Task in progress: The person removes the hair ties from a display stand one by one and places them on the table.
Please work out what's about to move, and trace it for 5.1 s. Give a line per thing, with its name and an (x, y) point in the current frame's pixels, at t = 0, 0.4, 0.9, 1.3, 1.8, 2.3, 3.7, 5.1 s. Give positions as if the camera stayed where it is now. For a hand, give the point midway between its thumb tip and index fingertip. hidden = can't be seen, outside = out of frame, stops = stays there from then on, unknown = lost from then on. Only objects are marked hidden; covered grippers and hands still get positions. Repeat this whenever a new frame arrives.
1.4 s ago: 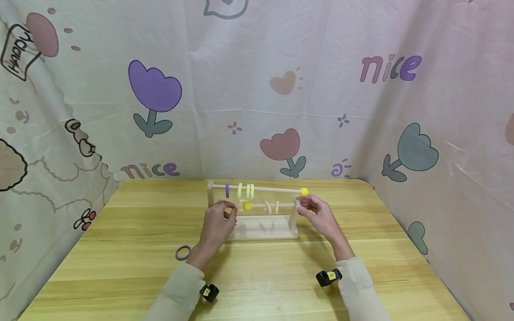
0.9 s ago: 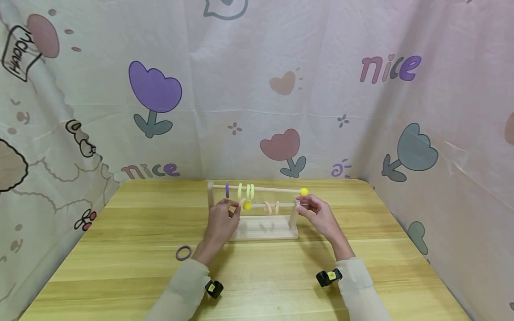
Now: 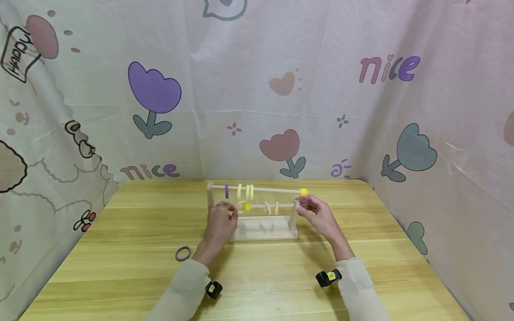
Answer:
peach hair tie: (241, 207) (236, 211) (231, 214) (230, 215) (228, 217) (227, 223) (222, 244) (219, 249)
left hand: (231, 212) (227, 217) (223, 223) (223, 224) (221, 225) (220, 232) (212, 254) (210, 258)

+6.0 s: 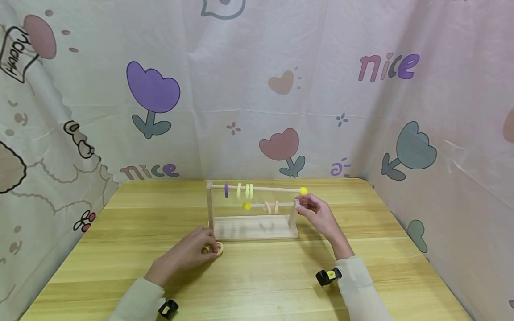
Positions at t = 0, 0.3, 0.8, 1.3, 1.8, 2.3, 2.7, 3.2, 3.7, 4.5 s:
left hand: (210, 258) (209, 260) (210, 261) (209, 261) (216, 254) (227, 245) (238, 239) (245, 232) (252, 226) (263, 220)

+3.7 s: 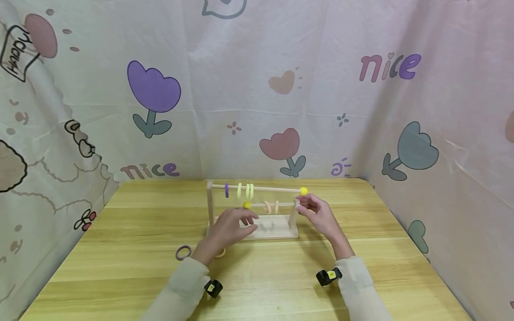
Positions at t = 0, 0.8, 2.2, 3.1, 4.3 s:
peach hair tie: (267, 208) (267, 208) (265, 208) (256, 208) (250, 207)
left hand: (253, 226) (263, 220) (262, 216) (253, 215) (245, 215)

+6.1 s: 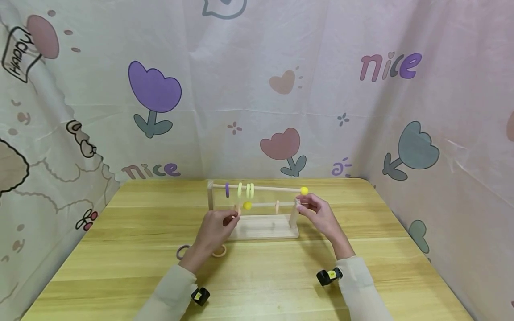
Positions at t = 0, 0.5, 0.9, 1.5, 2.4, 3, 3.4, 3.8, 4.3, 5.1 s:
peach hair tie: (238, 210) (236, 215) (235, 219) (233, 223) (240, 242) (240, 246) (240, 247) (241, 248) stops
left hand: (233, 219) (231, 224) (231, 229) (230, 236) (230, 251) (228, 253) (228, 254) (228, 256) (228, 257) (246, 238)

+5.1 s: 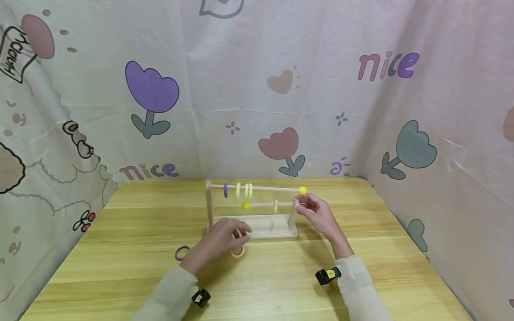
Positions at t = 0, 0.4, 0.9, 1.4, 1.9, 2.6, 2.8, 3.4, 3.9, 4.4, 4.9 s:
peach hair tie: (276, 207) (276, 207) (276, 207) (276, 207) (274, 206) (266, 206) (265, 206) (261, 206) (255, 206) stops
left hand: (245, 238) (254, 226) (267, 219) (272, 215) (270, 214) (263, 212) (262, 212) (257, 212) (252, 212) (249, 212) (246, 212)

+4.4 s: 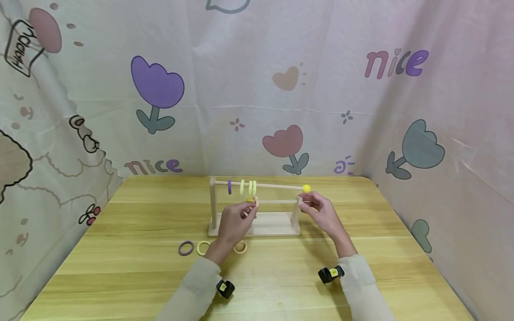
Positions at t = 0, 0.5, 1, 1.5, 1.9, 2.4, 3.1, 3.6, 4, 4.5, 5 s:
peach hair tie: (256, 203) (255, 203) (251, 204) (247, 203) (244, 202) (242, 200) (232, 204) (239, 211) (245, 222) (254, 237) (259, 242)
left hand: (252, 209) (250, 209) (246, 209) (241, 207) (237, 206) (234, 205) (228, 210) (233, 218) (239, 231) (245, 246) (249, 250)

